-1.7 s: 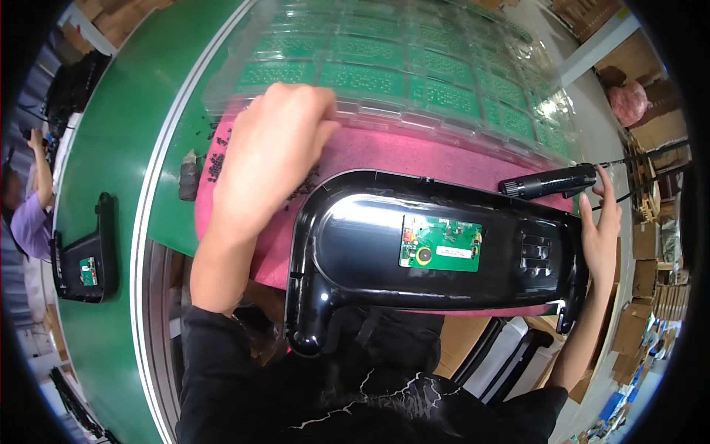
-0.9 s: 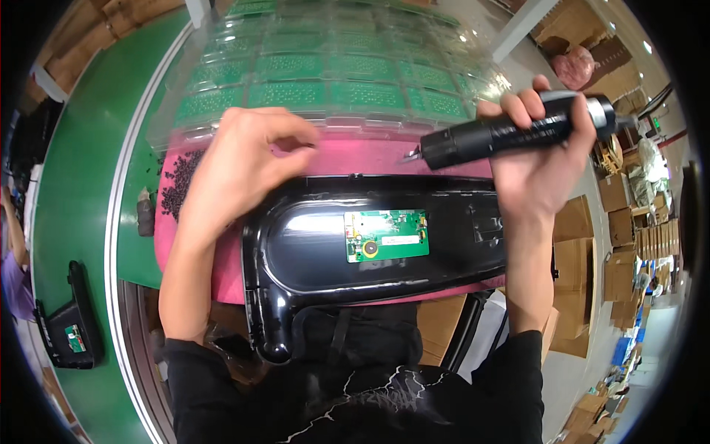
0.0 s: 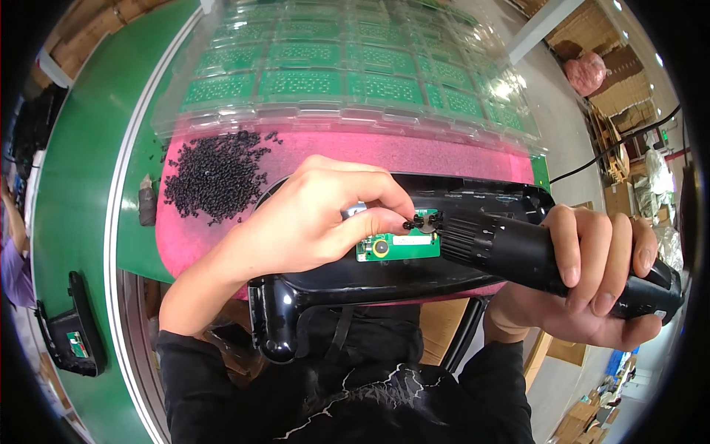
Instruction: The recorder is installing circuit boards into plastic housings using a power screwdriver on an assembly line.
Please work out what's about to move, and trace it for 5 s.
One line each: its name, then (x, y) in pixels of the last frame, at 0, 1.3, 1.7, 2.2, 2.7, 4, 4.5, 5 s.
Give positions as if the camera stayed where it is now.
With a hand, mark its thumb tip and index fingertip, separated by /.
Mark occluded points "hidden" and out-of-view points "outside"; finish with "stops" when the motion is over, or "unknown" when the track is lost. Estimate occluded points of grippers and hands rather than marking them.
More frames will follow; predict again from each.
black electric screwdriver: (549, 261) (537, 216) (528, 217) (510, 294) (489, 259) (480, 220) (493, 273) (469, 258)
left hand: (384, 222)/(391, 212) (357, 248)/(358, 236) (356, 248)/(356, 236) (379, 254)/(381, 241) (366, 196)/(362, 192) (341, 220)/(338, 207) (358, 246)/(354, 229) (360, 204)/(366, 193)
right hand: (645, 333)/(641, 264) (585, 237)/(520, 194) (563, 250)/(499, 193) (583, 379)/(586, 320) (543, 341)/(493, 261) (491, 279)/(430, 196) (563, 368)/(521, 281) (463, 328)/(420, 251)

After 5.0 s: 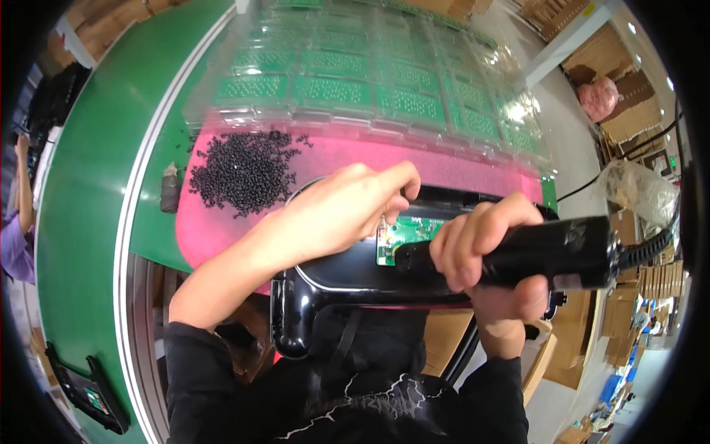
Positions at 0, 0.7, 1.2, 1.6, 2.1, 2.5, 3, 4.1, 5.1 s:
black electric screwdriver: (510, 254) (531, 295) (582, 289) (561, 263) (522, 237) (506, 160) (493, 175) stops
glossy black plastic housing: (410, 250) (410, 250) (410, 250) (410, 250) (410, 260) (402, 269) (344, 130) (98, 175) (60, 257)
green circuit board: (413, 241) (413, 241) (413, 241) (413, 241) (416, 250) (392, 264) (236, 230) hidden (55, 253)
glossy black plastic housing: hidden hidden hidden hidden hidden hidden (486, 367) (442, 363) (488, 371)
left hand: (402, 203)/(407, 192) (395, 246)/(390, 230) (415, 305)/(434, 190) (355, 165)/(350, 133) (372, 174)/(371, 157) (343, 219)/(331, 204) (158, 232)/(146, 201) (66, 175)/(63, 151) (364, 224)/(377, 212)
right hand: (558, 292)/(487, 235) (587, 384)/(552, 286) (631, 355)/(600, 266) (601, 279)/(546, 233) (526, 269)/(513, 213) (570, 167)/(562, 165) (588, 306)/(600, 313) (443, 352)/(450, 345) (478, 378)/(477, 379)

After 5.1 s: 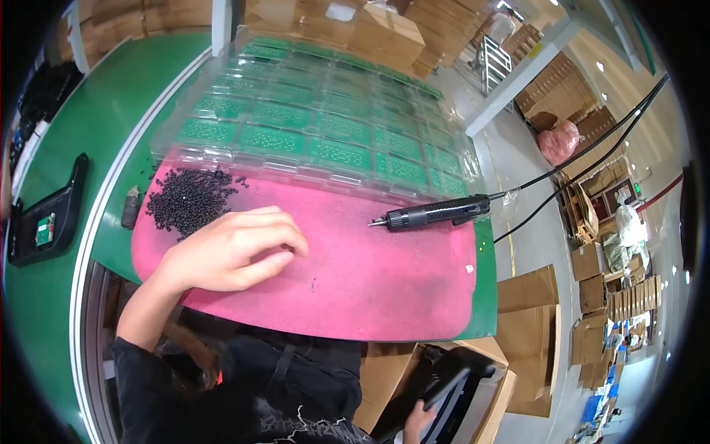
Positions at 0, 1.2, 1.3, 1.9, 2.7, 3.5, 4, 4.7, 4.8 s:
glossy black plastic housing: (427, 394) (342, 294) (343, 292) (356, 292) (322, 282) stops
green circuit board: hidden hidden hidden hidden (351, 209) (322, 274) (316, 267) (308, 264) (308, 264)
left hand: (286, 256)/(298, 247) (302, 236)/(309, 216) (303, 238)/(309, 218) (309, 238)/(316, 219) (303, 227)/(323, 170) (280, 287)/(295, 246) (275, 285)/(286, 242) (255, 197)/(253, 183) (230, 183)/(229, 173)
right hand: (418, 401)/(418, 402) (380, 94)/(377, 82) (378, 92)/(374, 79) (374, 87)/(375, 73) (392, 204)/(406, 185) (354, 304)/(358, 258) (349, 293)/(348, 248) (423, 239)/(431, 211) (448, 226)/(458, 199)

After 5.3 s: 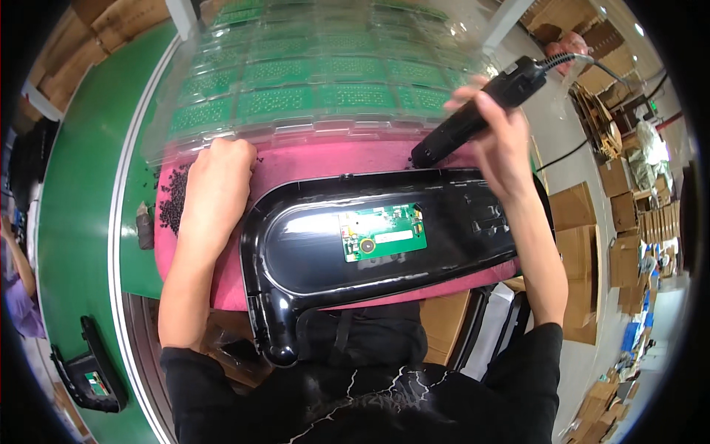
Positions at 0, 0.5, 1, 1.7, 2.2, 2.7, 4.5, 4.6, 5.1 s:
black electric screwdriver: (477, 114) (480, 172) (490, 231) (514, 220) (507, 180) (496, 164) (450, 175) (441, 161) (476, 212)
left hand: (241, 173)/(244, 160) (344, 211)/(346, 199) (356, 231)/(356, 213) (330, 204)/(336, 193) (349, 253)/(349, 240) (347, 250)/(346, 238) (331, 214)/(324, 208) (329, 216)/(319, 213) (349, 227)/(342, 214)
right hand: (488, 93)/(488, 77) (565, 132)/(516, 100) (623, 262)/(579, 181) (591, 247)/(529, 170) (526, 167)/(485, 152) (490, 164)/(459, 142) (426, 187)/(400, 152) (386, 183)/(377, 152) (578, 233)/(503, 166)

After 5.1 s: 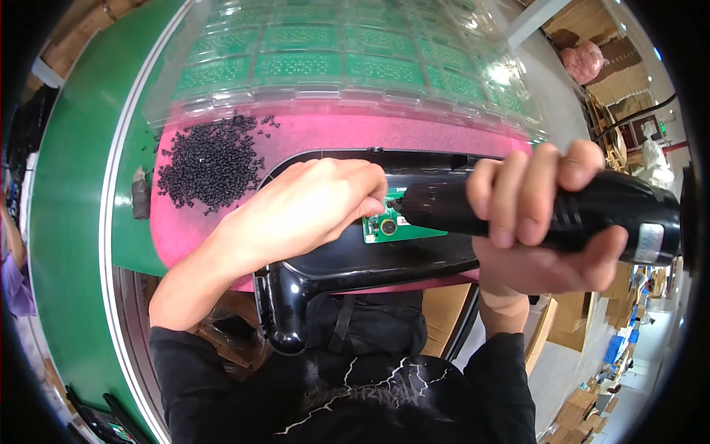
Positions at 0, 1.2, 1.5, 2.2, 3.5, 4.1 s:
black electric screwdriver: (538, 211) (539, 224) (526, 213) (514, 234) (551, 251) (549, 212)
left hand: (372, 207)/(366, 193) (376, 204)/(387, 192) (372, 180)/(379, 170) (369, 193)/(371, 181) (384, 262)/(410, 195) (353, 170)/(336, 137)
right hand: (627, 247)/(568, 168) (646, 265)/(605, 187) (583, 229)/(511, 169) (506, 289)/(469, 186) (629, 313)/(602, 218) (570, 219)/(529, 178)

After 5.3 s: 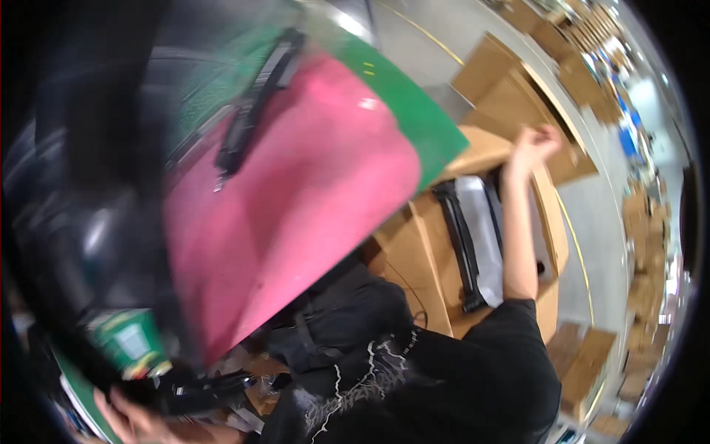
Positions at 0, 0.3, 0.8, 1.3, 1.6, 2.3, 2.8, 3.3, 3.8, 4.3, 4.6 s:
glossy black plastic housing: (100, 222) (68, 352) (77, 370) (90, 390) (99, 403) stops
green circuit board: (131, 342) hidden hidden hidden hidden hidden (134, 430) stops
glossy black plastic housing: (457, 244) (461, 228) (457, 233) (435, 249) (435, 249) (532, 158) (275, 238) (259, 252) (258, 252) (214, 268) (214, 268)
green circuit board: hidden hidden hidden hidden hidden hidden hidden (172, 43) (152, 44) (168, 201) (197, 224)
left hand: (111, 386)/(100, 379) (99, 423)/(96, 422) (79, 402)/(78, 397) (65, 367)/(60, 357) (77, 355)/(67, 344) (111, 344)/(106, 324) (209, 245)/(194, 224) (202, 254)/(194, 246) (202, 255)/(192, 242) (163, 245)/(122, 217) (162, 262)/(139, 245)
right hand: (527, 129)/(543, 128) (456, 227)/(471, 225) (456, 251)/(466, 244) (430, 268)/(432, 267) (428, 266)/(431, 267) (522, 201)/(527, 199) (320, 264)/(326, 233) (195, 44)/(190, 40) (172, 37)/(156, 36) (191, 174)/(158, 162) (210, 191)/(174, 176)

